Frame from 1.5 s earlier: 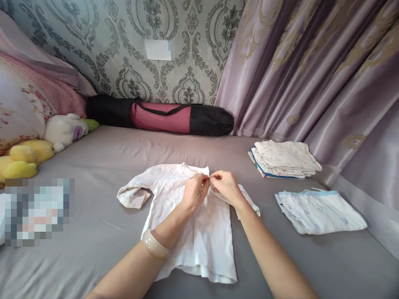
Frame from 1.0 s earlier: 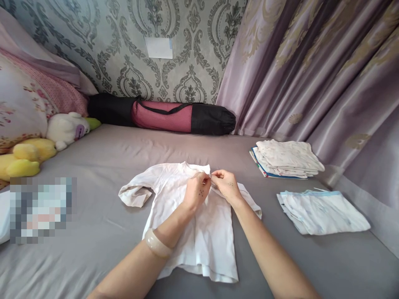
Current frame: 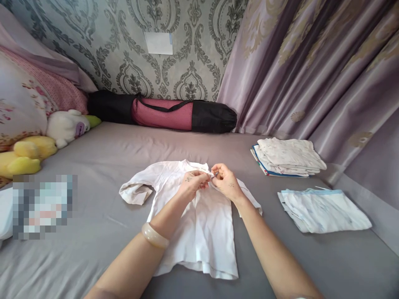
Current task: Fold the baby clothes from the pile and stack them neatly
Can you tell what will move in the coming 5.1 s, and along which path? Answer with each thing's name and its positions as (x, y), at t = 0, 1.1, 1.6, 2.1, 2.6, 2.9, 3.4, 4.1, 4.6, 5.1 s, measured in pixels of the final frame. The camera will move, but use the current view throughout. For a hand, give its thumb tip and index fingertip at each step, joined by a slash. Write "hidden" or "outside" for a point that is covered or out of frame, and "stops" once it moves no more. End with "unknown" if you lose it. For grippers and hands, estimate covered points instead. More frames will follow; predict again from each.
left hand: (211, 176)/(209, 178) (209, 173)/(207, 179) (203, 181)/(207, 172) (206, 177)/(209, 172) (208, 179)/(211, 170) (209, 179)/(211, 177) (207, 183)/(209, 183) (209, 185)/(211, 184) (210, 180)/(210, 179) (210, 177)/(208, 178)
right hand: (212, 178)/(213, 171) (213, 177)/(208, 171) (244, 184)/(240, 181) (225, 168)/(220, 166) (213, 175)/(213, 175) (211, 177)/(211, 179) (211, 177)/(205, 178) (211, 180)/(207, 180) (212, 174)/(207, 175) (213, 174)/(208, 176)

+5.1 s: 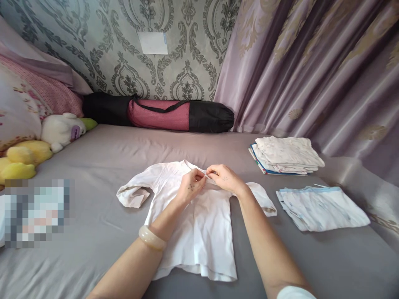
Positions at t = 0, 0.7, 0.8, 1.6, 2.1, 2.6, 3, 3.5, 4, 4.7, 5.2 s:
white long-sleeved baby shirt: (194, 215) (194, 216) (194, 217) (195, 217) (194, 216) (194, 216) (194, 216) (194, 216) (194, 215) (190, 211) (197, 163)
left hand: (208, 178)/(205, 179) (207, 176)/(207, 177) (205, 176)/(207, 177) (202, 179)/(207, 177) (205, 177)/(207, 178) (208, 176)/(206, 178) (207, 175)/(198, 180) (196, 177)/(200, 168) (187, 169)/(185, 162) (170, 167)/(165, 169) (150, 107)/(153, 109)
right hand: (210, 175)/(205, 177) (210, 173)/(206, 175) (210, 173)/(205, 175) (207, 175)/(206, 175) (209, 175)/(207, 171) (208, 177)/(206, 171) (210, 175)/(207, 172) (213, 172)/(207, 170) (225, 166)/(222, 169) (226, 168)/(226, 167) (257, 124)/(254, 121)

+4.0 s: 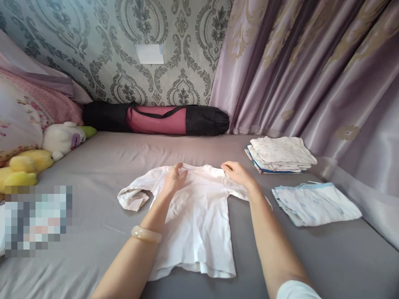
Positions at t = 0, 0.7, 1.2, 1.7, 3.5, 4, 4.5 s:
white long-sleeved baby shirt: (193, 216) (189, 212) (193, 164) (196, 134) (198, 127) (203, 138) (195, 127)
left hand: (186, 171)/(183, 165) (169, 170)/(163, 172) (148, 114)/(151, 116) (144, 85)/(145, 87) (149, 89)/(148, 89) (144, 78)/(146, 81) (137, 79)/(139, 80)
right hand: (221, 167)/(219, 170) (223, 169)/(222, 168) (247, 126)/(244, 123) (249, 100)/(246, 98) (257, 103)/(254, 107) (259, 98)/(255, 100) (264, 86)/(263, 87)

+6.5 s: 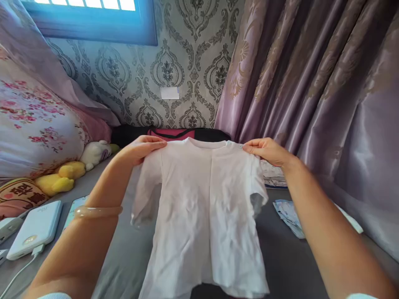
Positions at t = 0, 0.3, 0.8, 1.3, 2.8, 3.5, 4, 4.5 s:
white long-sleeved baby shirt: (207, 209) (201, 207) (200, 207) (200, 204) (201, 204) (200, 206) stops
left hand: (170, 144)/(168, 147) (177, 164)/(175, 168) (175, 166)/(177, 168) (177, 165)/(178, 166) (221, 231)/(225, 223) (180, 194)/(179, 196) (175, 197)/(173, 196) (179, 197)/(174, 204)
right hand: (242, 149)/(241, 151) (225, 168)/(226, 169) (224, 168)/(222, 169) (222, 170)/(220, 170) (249, 183)/(245, 182) (250, 195)/(249, 194) (252, 187)/(257, 187) (271, 189)/(274, 184)

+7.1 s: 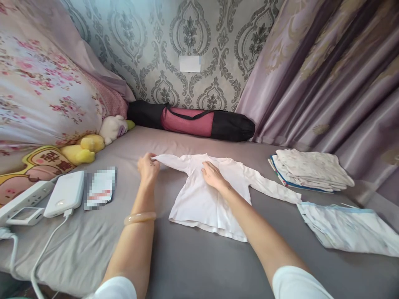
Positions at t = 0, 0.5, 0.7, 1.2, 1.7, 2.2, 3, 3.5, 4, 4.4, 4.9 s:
left hand: (156, 163)/(157, 158) (155, 161)/(152, 154) (152, 161)/(148, 154) (141, 156)/(141, 151) (144, 150)/(145, 140) (198, 148)/(202, 142) (196, 167)/(196, 159) (196, 171)/(196, 164) (201, 165)/(201, 157) (203, 167)/(200, 160) (204, 170)/(201, 163)
right hand: (203, 170)/(201, 164) (193, 166)/(198, 159) (193, 166)/(199, 159) (186, 164)/(191, 158) (188, 162)/(192, 157) (222, 150)/(206, 158) (230, 166)/(227, 160) (235, 168)/(235, 164) (206, 168)/(208, 159) (209, 169)/(211, 161) (234, 165)/(230, 163)

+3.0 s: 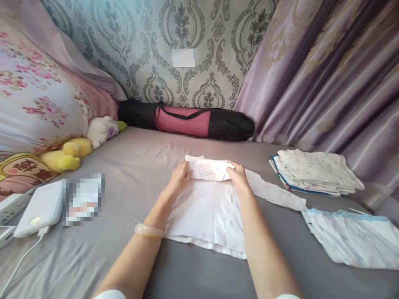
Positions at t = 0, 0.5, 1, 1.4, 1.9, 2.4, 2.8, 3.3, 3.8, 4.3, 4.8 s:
white long-sleeved baby shirt: (208, 203) (208, 200) (209, 203) (209, 203) (209, 203) (213, 203) (212, 202) (213, 204) (210, 202) (216, 205) (220, 206)
left hand: (191, 172)/(191, 163) (192, 175)/(192, 168) (197, 169)/(197, 160) (199, 171)/(196, 163) (200, 174)/(197, 167) (229, 178)/(234, 175) (233, 180)/(233, 172) (233, 181)/(233, 173) (241, 182)/(244, 178) (279, 175)/(274, 179) (254, 168)/(250, 167)
right hand: (228, 170)/(224, 163) (233, 171)/(233, 167) (202, 173)/(204, 162) (205, 174)/(208, 164) (232, 169)/(228, 166) (233, 178)/(234, 179) (238, 180)/(238, 179) (266, 183)/(261, 180) (292, 197)/(293, 196) (287, 181)/(284, 180) (285, 169)/(272, 169)

